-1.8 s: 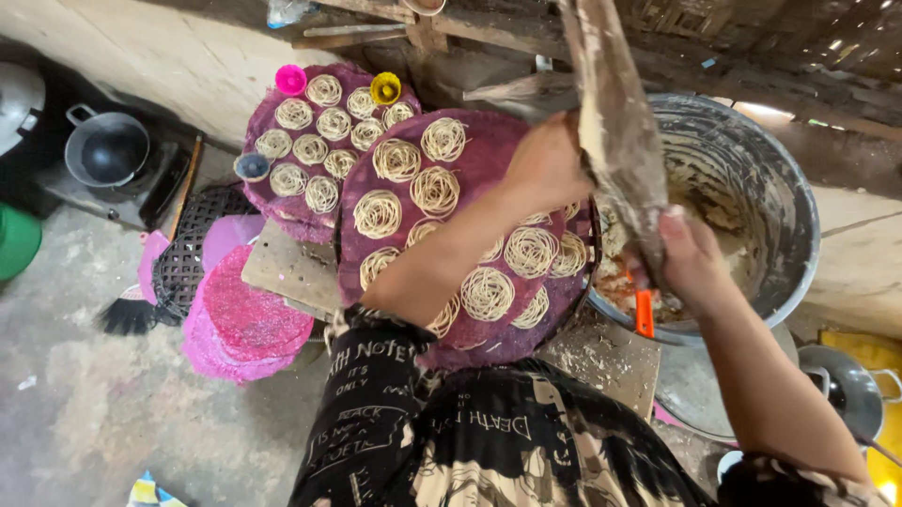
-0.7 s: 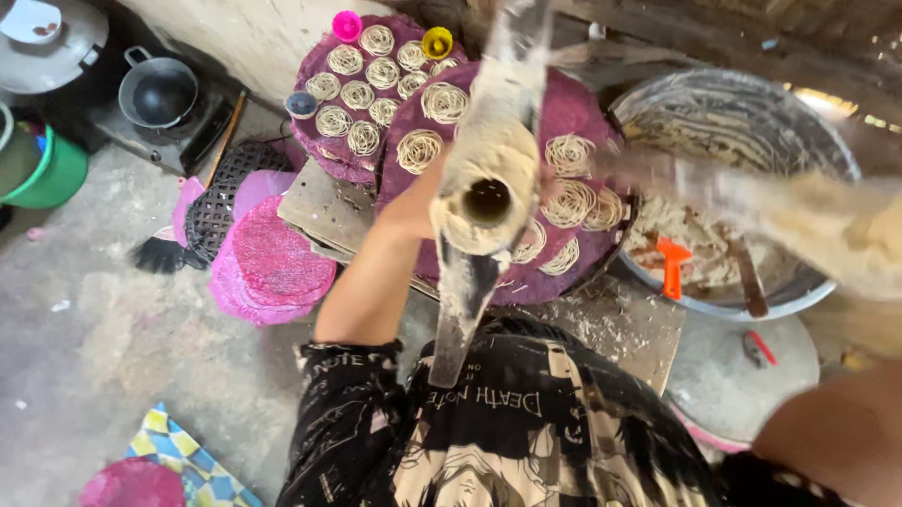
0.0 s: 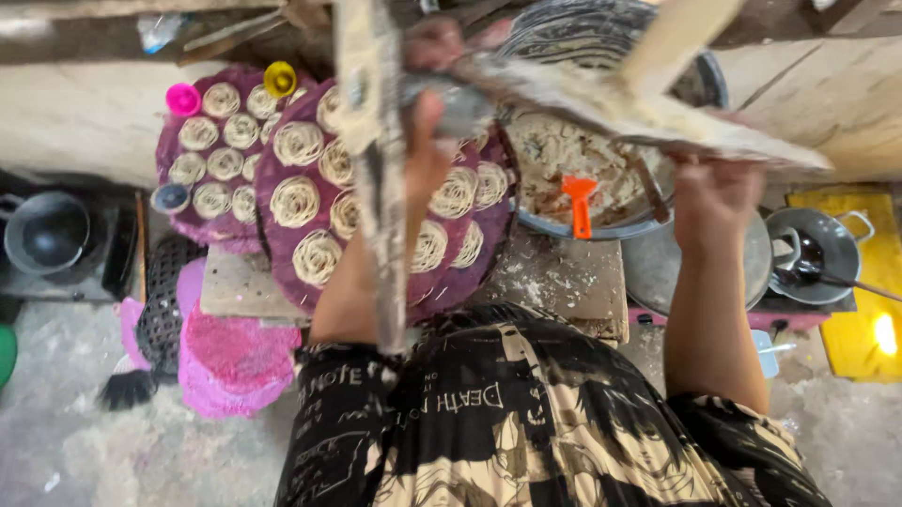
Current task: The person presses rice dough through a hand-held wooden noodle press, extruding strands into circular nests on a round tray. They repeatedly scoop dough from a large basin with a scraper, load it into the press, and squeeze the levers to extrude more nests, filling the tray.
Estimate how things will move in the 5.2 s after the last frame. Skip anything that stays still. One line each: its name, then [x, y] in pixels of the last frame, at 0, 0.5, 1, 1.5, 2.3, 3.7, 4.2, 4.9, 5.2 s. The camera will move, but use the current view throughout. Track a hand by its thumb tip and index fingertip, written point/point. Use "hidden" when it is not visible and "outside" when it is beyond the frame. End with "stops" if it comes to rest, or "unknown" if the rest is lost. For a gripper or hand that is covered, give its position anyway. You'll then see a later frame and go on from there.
wooden press handle with metal barrel: [375, 115] [260, 167] [208, 227] [219, 236] [241, 236] [585, 117] [583, 101] [583, 91] [551, 76]
wooden press handle with plunger: [634, 110] [525, 154] [454, 208] [448, 218] [469, 213] [533, 211] [542, 195] [539, 202] [549, 200]
wooden dough spatula: [645, 183] hidden hidden hidden hidden [758, 90] [743, 83] [751, 72] [722, 54]
left hand: [441, 104]/[447, 59] [318, 220]/[324, 148] [247, 267]/[264, 206] [274, 260]/[272, 220] [301, 275]/[307, 218] [570, 139]/[572, 98] [562, 119]/[547, 95] [565, 108]/[556, 94] [563, 88]/[552, 57]
right hand: [688, 165]/[698, 135] [638, 174]/[651, 183] [633, 150]/[640, 148] [580, 163]/[585, 152] [584, 153]/[580, 144] [842, 107]/[808, 75] [768, 93]/[749, 60] [783, 79]/[797, 53] [755, 70]/[781, 50]

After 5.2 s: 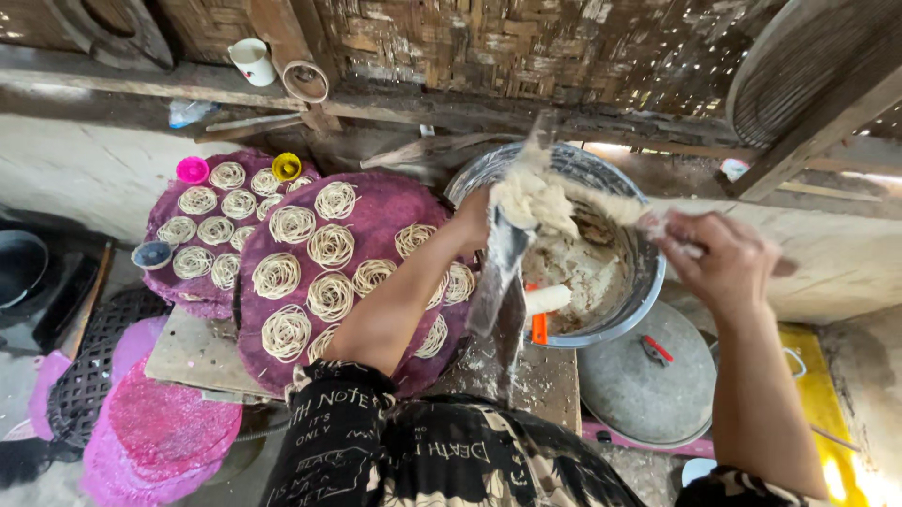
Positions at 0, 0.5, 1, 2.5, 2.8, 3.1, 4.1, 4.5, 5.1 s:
wooden press handle with metal barrel: [513, 211] [542, 225] [521, 220] [546, 234] [533, 225] [507, 197] [519, 209] [370, 167] [382, 192]
wooden press handle with plunger: [505, 313] [500, 302] [491, 305] [527, 310] [513, 308] [512, 293] [498, 307] [475, 286] [452, 333]
wooden dough spatula: [641, 218] [666, 226] [634, 228] [577, 249] [609, 233] [578, 271] [641, 254] [608, 262] [559, 308]
left hand: [521, 222]/[515, 197] [527, 239]/[517, 224] [506, 235]/[505, 221] [536, 247]/[525, 221] [518, 233]/[510, 213] [510, 222]/[499, 201] [516, 227]/[508, 211] [386, 204]/[397, 183] [382, 228]/[396, 213]
right hand: [663, 236]/[679, 225] [691, 241]/[698, 220] [670, 249]/[667, 223] [595, 278]/[596, 265] [631, 256]/[646, 245] [595, 280]/[609, 272] [659, 274]/[659, 261] [625, 283]/[627, 269] [579, 311]/[583, 299]

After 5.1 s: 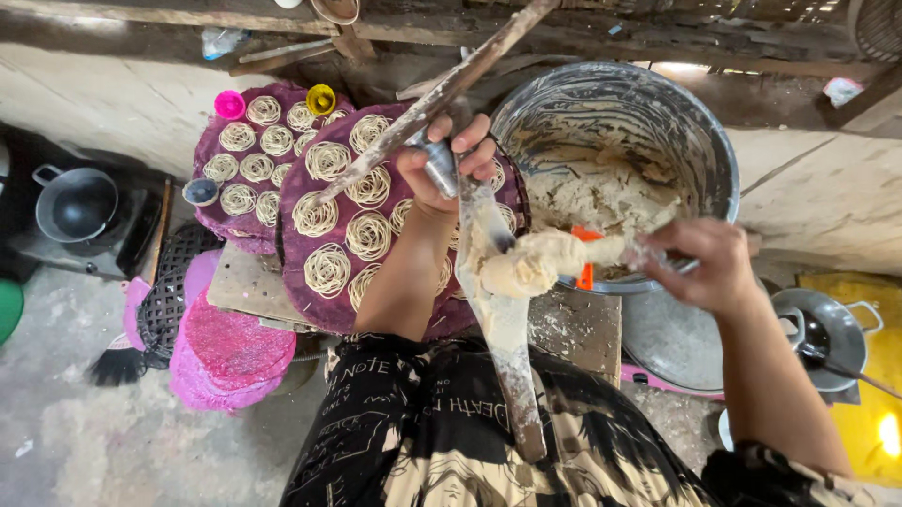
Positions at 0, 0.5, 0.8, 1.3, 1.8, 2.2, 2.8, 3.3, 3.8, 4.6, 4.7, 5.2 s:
wooden press handle with metal barrel: [420, 118] [358, 94] [429, 141] [545, 232] [375, 206] [238, 213] [386, 285] [363, 319] [331, 334] [266, 364] [288, 348] [424, 251]
wooden press handle with plunger: [493, 275] [534, 163] [576, 163] [623, 133] [479, 126] [462, 279] [517, 222] [355, 307] [195, 402] [196, 391] [233, 356] [509, 195]
wooden dough spatula: [613, 251] [667, 265] [615, 245] [605, 244] [654, 219] [641, 226] [616, 239] [591, 252] stops
left hand: [420, 160]/[435, 143] [433, 136]/[427, 96] [517, 164]/[506, 137] [586, 213]/[592, 171] [409, 160]/[398, 154] [300, 242]/[286, 209] [406, 299]/[391, 255] [404, 330]/[382, 289] [241, 391]/[220, 337] [247, 351]/[255, 310] [288, 331]/[293, 295] [344, 167]/[362, 109]
right hand: [635, 255]/[641, 242] [681, 308]/[683, 294] [624, 286]/[628, 273] [609, 283]/[612, 271] [661, 253]/[672, 240] [636, 255]/[511, 264] [526, 297]/[515, 190] [410, 387]/[384, 297] [512, 153]/[517, 143] [513, 339]/[506, 332] [529, 342]/[509, 321] [604, 305]/[502, 293]

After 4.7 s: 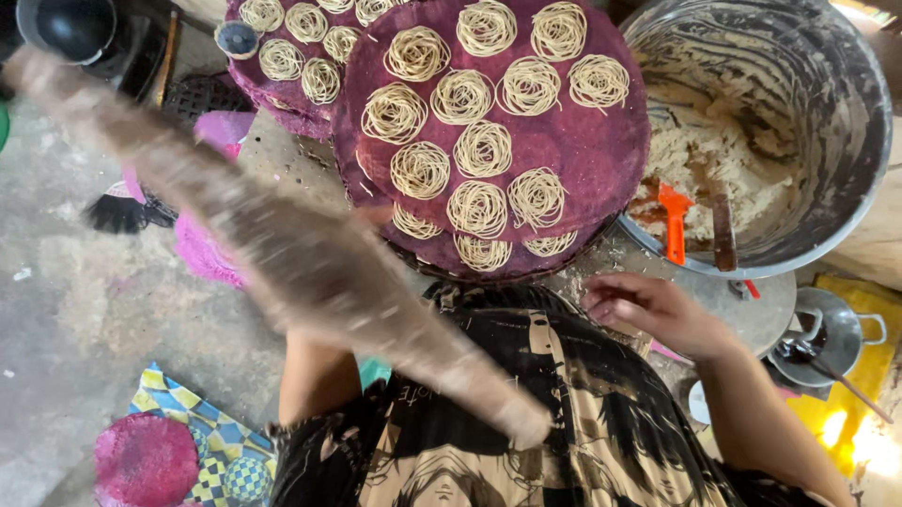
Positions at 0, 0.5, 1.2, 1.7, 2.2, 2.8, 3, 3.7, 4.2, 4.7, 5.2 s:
wooden press handle with metal barrel: [379, 272] [597, 203] [595, 44] [602, 65] [593, 82] [663, 91] [644, 119] [646, 115] [631, 146] [816, 277] [639, 351]
wooden press handle with plunger: [310, 268] [788, 163] outside [696, 28] [677, 76] [770, 71] [721, 100] [727, 118] [694, 165] [899, 312] [653, 372]
left hand: [376, 251]/[383, 207] [543, 61]/outside outside outside outside outside outside outside outside [161, 20]/outside [278, 210]/[288, 204]
right hand: [615, 310]/[585, 278] [824, 328]/[646, 266] [790, 125]/[676, 125] [793, 196]/[740, 171] [747, 221]/[708, 200] [850, 211]/[746, 186] [787, 225]/[718, 219] [781, 258]/[753, 252] [734, 289]/[708, 284] [815, 447]/[801, 364] [725, 447]/[731, 390]

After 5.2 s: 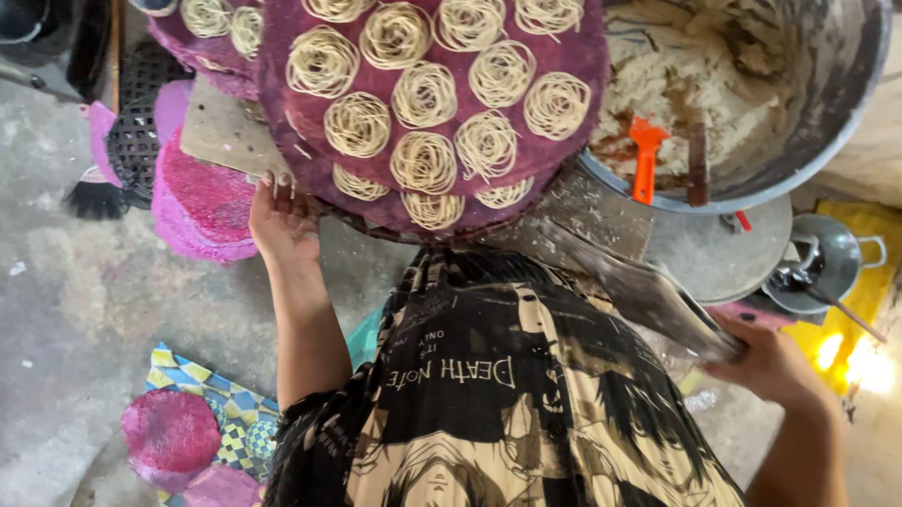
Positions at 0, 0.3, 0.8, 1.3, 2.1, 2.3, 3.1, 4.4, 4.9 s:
wooden press handle with metal barrel: [627, 289] [602, 247] [572, 228] hidden hidden hidden hidden [563, 209] [563, 209]
wooden press handle with plunger: [641, 307] [591, 265] [555, 242] hidden hidden hidden hidden hidden [539, 224]
large round purple tray of noodle nests: [430, 77] [428, 89] [436, 83] [449, 50] outside outside outside outside outside
left hand: [260, 181]/[269, 175] [265, 185]/[279, 176] [297, 192]/[320, 176] [305, 156]/[299, 128] [269, 87]/[241, 21] outside [191, 59]/[140, 21] [261, 115]/[234, 101] [328, 164]/[294, 155]
right hand: [708, 370]/[715, 318] [636, 317]/[659, 268] [578, 286]/[611, 245] [614, 210]/[610, 180] [706, 9]/[636, 50] outside outside [543, 2]/outside [813, 462]/[813, 425]

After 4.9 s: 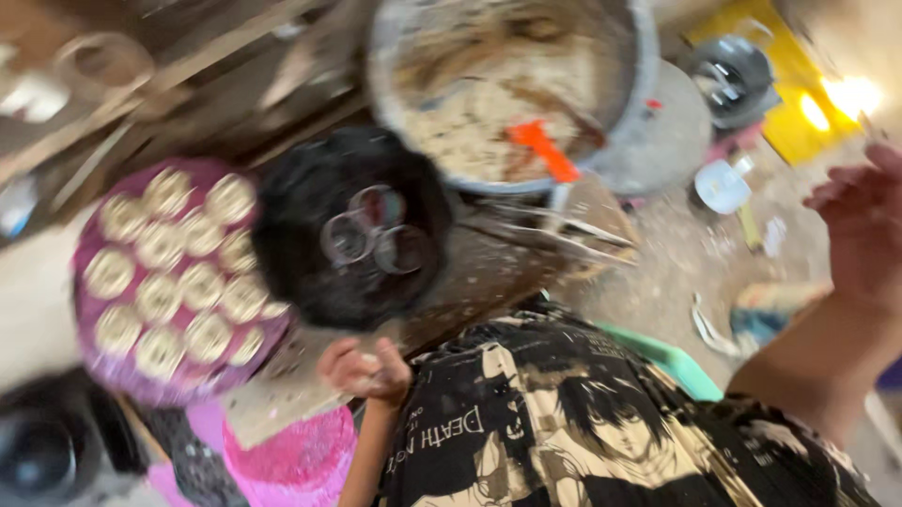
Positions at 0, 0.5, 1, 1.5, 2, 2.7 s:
green plastic chair: [662, 363] [662, 363] outside outside outside hidden
left hand: [381, 340]/[357, 356] [501, 242]/[486, 236] [520, 224]/[508, 211] [504, 221]/[496, 209] [508, 220]/[500, 209] [766, 188]/[794, 163]
right hand: [897, 204]/[866, 181] [696, 337]/[721, 330] [655, 383]/[692, 366] [683, 377]/[689, 366] [696, 375]/[696, 370] [760, 372]/[771, 362]

